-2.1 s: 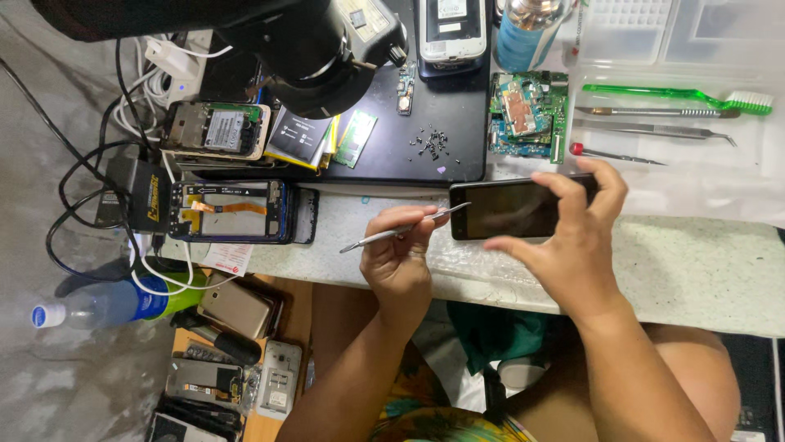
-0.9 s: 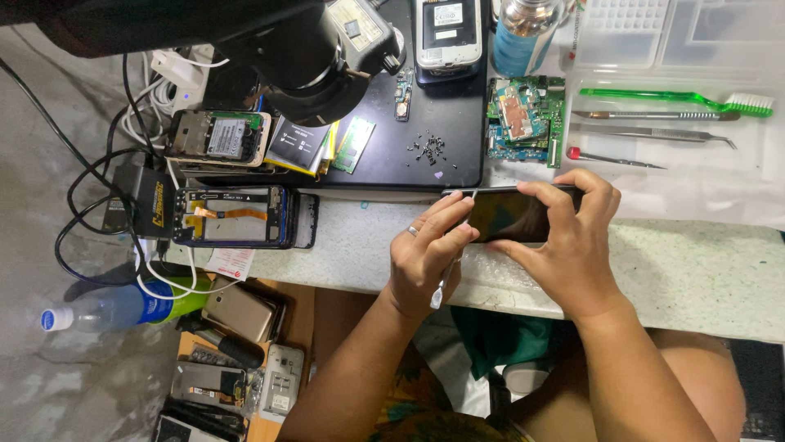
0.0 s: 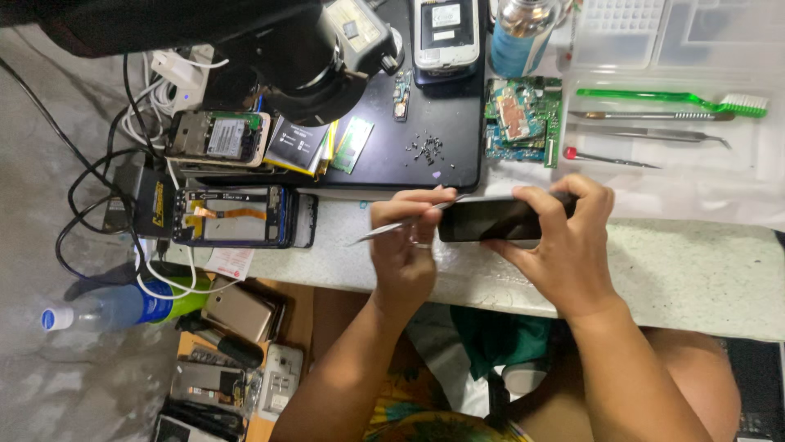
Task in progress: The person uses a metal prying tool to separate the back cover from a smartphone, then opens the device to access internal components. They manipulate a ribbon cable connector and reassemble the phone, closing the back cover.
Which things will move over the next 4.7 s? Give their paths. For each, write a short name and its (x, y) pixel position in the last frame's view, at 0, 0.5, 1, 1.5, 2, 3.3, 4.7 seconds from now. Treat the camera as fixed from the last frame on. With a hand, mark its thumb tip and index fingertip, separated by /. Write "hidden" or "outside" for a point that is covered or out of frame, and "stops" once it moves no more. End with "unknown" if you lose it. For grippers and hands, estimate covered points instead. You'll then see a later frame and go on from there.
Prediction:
black smartphone: (507, 220) (581, 206) (548, 202) (564, 188) (561, 187) (533, 207) (537, 206)
metal prying tool: (402, 223) (464, 260) (450, 216) (444, 230) (447, 280) (456, 262) (480, 265)
left hand: (434, 213)/(424, 208) (504, 259)/(494, 252) (479, 214)/(475, 214) (466, 243)/(460, 210) (449, 306)/(480, 255) (475, 238)/(483, 233) (484, 249)/(503, 233)
right hand: (487, 241)/(521, 187) (574, 225)/(560, 204) (555, 211)/(611, 155) (591, 195)/(644, 168) (589, 196)/(643, 167) (557, 200)/(585, 185) (551, 196)/(578, 190)

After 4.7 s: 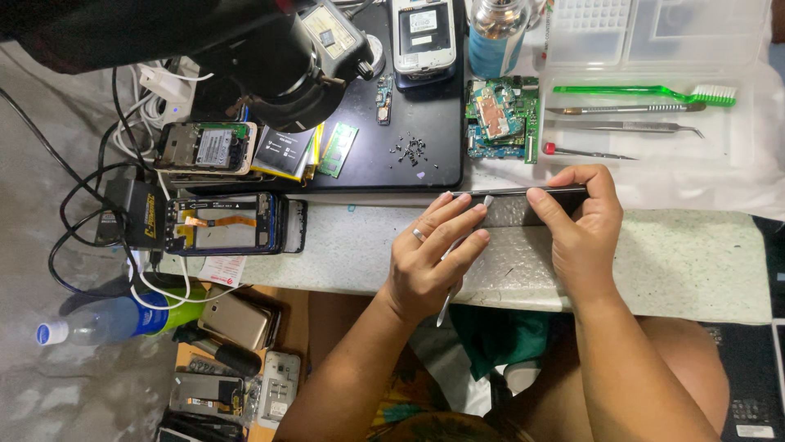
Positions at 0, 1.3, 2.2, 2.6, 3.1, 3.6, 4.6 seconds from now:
metal prying tool: (464, 263) (442, 171) (440, 218) (439, 208) (443, 277) (467, 270) (470, 273)
left hand: (467, 247)/(484, 230) (468, 186)/(468, 180) (450, 223)/(471, 217) (463, 209)/(465, 209) (478, 255)/(482, 247) (482, 246)/(491, 241) (487, 250)/(496, 244)
right hand: (533, 192)/(558, 185) (532, 199)/(560, 189) (530, 202)/(557, 190) (532, 211)/(558, 192) stops

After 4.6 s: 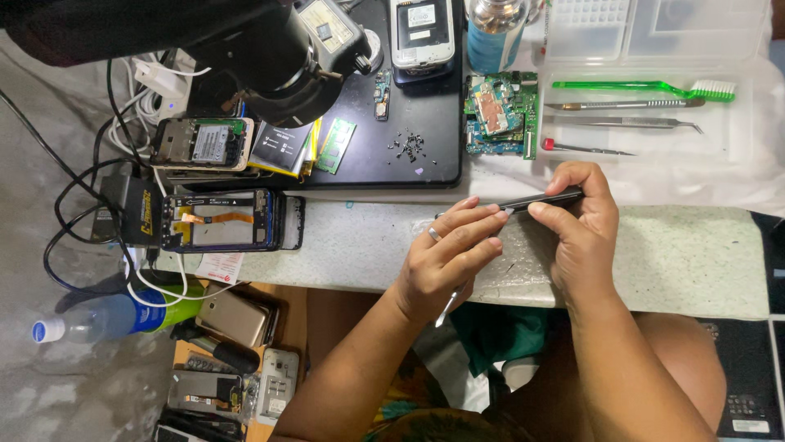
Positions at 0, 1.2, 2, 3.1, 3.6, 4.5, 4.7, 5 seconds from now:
metal prying tool: (471, 270) (462, 196) (467, 197) (419, 216) (418, 277) (459, 263) (451, 199) (479, 185)
left hand: (488, 247)/(498, 241) (489, 205)/(486, 200) (484, 207)/(485, 203) (424, 227)/(432, 220) (437, 263)/(447, 252) (461, 262)/(480, 235) (467, 206)/(472, 202) (492, 204)/(487, 198)
right hand: (534, 211)/(560, 188) (537, 213)/(561, 190) (535, 232)/(552, 197) (485, 232)/(516, 207) stops

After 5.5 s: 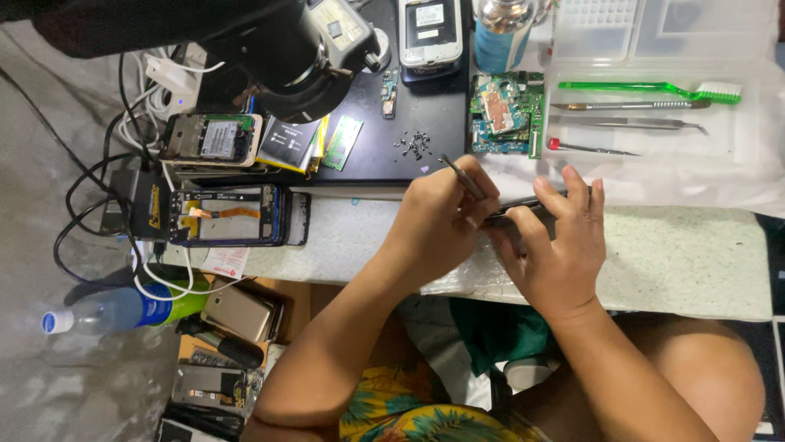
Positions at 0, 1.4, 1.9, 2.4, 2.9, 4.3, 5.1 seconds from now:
black smartphone: (529, 207) (502, 211) (503, 213) (506, 214) (542, 204) (537, 203) (533, 228)
metal prying tool: (467, 184) (408, 242) (405, 245) (410, 244) (491, 227) (406, 253) (426, 272)
left hand: (486, 201)/(485, 196) (438, 238)/(434, 232) (432, 235)/(426, 241) (437, 238)/(432, 239) (525, 226)/(514, 211) (448, 250)/(440, 239) (460, 269)/(444, 260)
right hand: (492, 229)/(514, 210) (479, 231)/(516, 213) (486, 232)/(519, 218) (486, 235)/(518, 216) (540, 208)/(602, 202) (490, 229)/(587, 201) (492, 246)/(589, 218)

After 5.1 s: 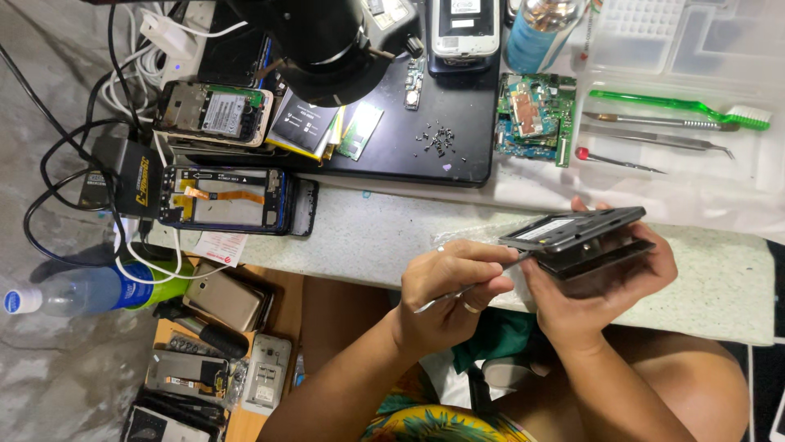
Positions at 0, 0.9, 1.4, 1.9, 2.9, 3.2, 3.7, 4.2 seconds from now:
black smartphone: (577, 241) (578, 248) (576, 242) (574, 239) (576, 259) stops
metal prying tool: (472, 284) (471, 279) (473, 272) (472, 277) (462, 271) (464, 270) (477, 261) (480, 261)
left hand: (510, 284)/(494, 273) (502, 267)/(490, 266) (499, 260)/(487, 260) (499, 262)/(488, 262) (493, 257)/(481, 257) (495, 262)/(481, 259) (512, 249)/(500, 248) (512, 248)/(500, 251)
right hand: (529, 255)/(638, 236) (532, 261)/(637, 244) (532, 257)/(640, 242) (510, 250)/(631, 222) (588, 272)/(584, 247) (571, 277)/(577, 245) (573, 277)/(578, 238) (575, 278)/(574, 236)

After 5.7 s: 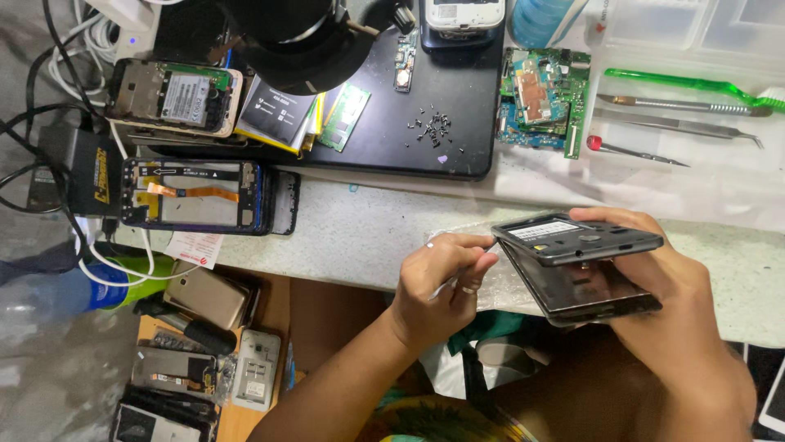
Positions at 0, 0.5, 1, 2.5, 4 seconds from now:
black smartphone: (578, 258) (580, 256) (578, 258) (600, 260) (660, 211)
metal prying tool: (464, 270) (463, 256) (451, 230) (492, 277) (576, 310)
left hand: (494, 258)/(478, 259) (493, 247)/(479, 250) (478, 220)/(465, 228) (513, 256)/(523, 235) (611, 290)/(591, 284)
right hand: (586, 270)/(580, 243) (591, 272)/(585, 246) (589, 286)/(583, 254) (612, 261)/(604, 246) (686, 244)/(635, 161)

